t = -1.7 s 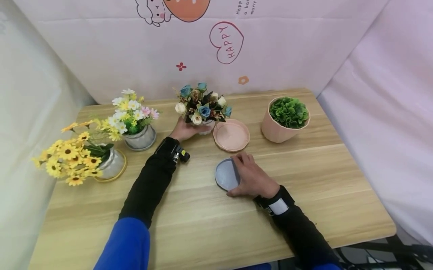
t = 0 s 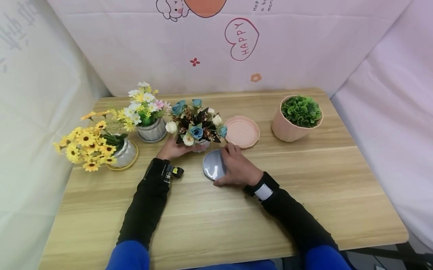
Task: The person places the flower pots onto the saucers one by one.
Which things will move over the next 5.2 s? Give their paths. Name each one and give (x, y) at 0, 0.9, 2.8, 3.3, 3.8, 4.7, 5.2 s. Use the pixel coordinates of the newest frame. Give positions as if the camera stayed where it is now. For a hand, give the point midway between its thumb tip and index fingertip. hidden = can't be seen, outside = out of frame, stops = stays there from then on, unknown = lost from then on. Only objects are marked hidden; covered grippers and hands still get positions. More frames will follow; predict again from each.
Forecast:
gray pot of blue and white roses: (197, 127) (196, 128) (208, 141) (207, 141) (207, 141) (207, 139) (204, 133)
gray saucer: (216, 165) (211, 162) (209, 159) (209, 160) (207, 160) hidden hidden
right hand: (221, 166) (218, 164) (219, 148) (221, 148) (215, 151) (208, 151) (205, 144)

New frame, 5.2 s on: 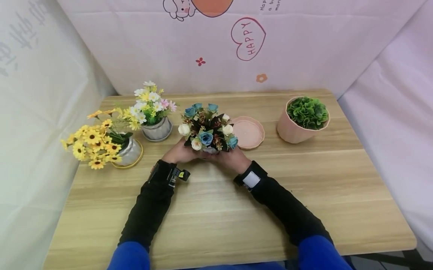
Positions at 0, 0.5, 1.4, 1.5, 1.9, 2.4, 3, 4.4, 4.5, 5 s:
gray pot of blue and white roses: (208, 133) (205, 124) (200, 111) (200, 110) (197, 105) stops
left hand: (212, 140) (208, 135) (203, 126) (203, 124) (201, 121) (199, 117) (195, 114) (247, 133) stops
right hand: (209, 144) (206, 137) (203, 123) (203, 121) (201, 116) (200, 112) (201, 114) (295, 123) stops

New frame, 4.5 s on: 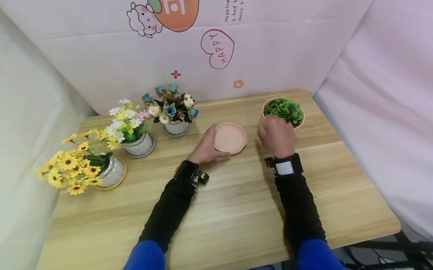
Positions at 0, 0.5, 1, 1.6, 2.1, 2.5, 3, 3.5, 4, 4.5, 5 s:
pink saucer: (229, 138) (229, 138) (228, 138) (225, 143) (221, 148) (215, 153) (208, 158) (204, 160) stops
pink pot with green plant: (281, 120) (280, 119) (280, 119) (280, 119) (280, 118) (280, 118) (273, 119) (260, 123) (246, 126) (239, 129) (218, 133)
left hand: (227, 139) (227, 137) (226, 138) (223, 143) (217, 148) (212, 153) (205, 158) (201, 160) (199, 160) unknown
right hand: (271, 126) (270, 125) (270, 123) (269, 124) (270, 124) (269, 125) (263, 127) (251, 130) (237, 136) (232, 140) (216, 151)

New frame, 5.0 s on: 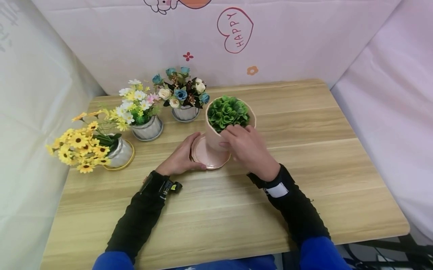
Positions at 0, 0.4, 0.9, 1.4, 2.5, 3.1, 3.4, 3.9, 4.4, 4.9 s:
pink saucer: (210, 151) (211, 156) (210, 158) (211, 158) (211, 159) (212, 159) (212, 158) (217, 153) (224, 144) (230, 136)
pink pot with green plant: (229, 123) (214, 135) (211, 139) (211, 139) (211, 139) (212, 138) (212, 137) (218, 132) (227, 123) (233, 115)
left hand: (207, 149) (208, 147) (207, 146) (207, 144) (207, 142) (208, 141) (208, 140) (215, 134) (223, 126) (228, 119)
right hand: (226, 142) (217, 154) (217, 158) (217, 151) (222, 139) (222, 139) (222, 139) (228, 134) (235, 126) (241, 119)

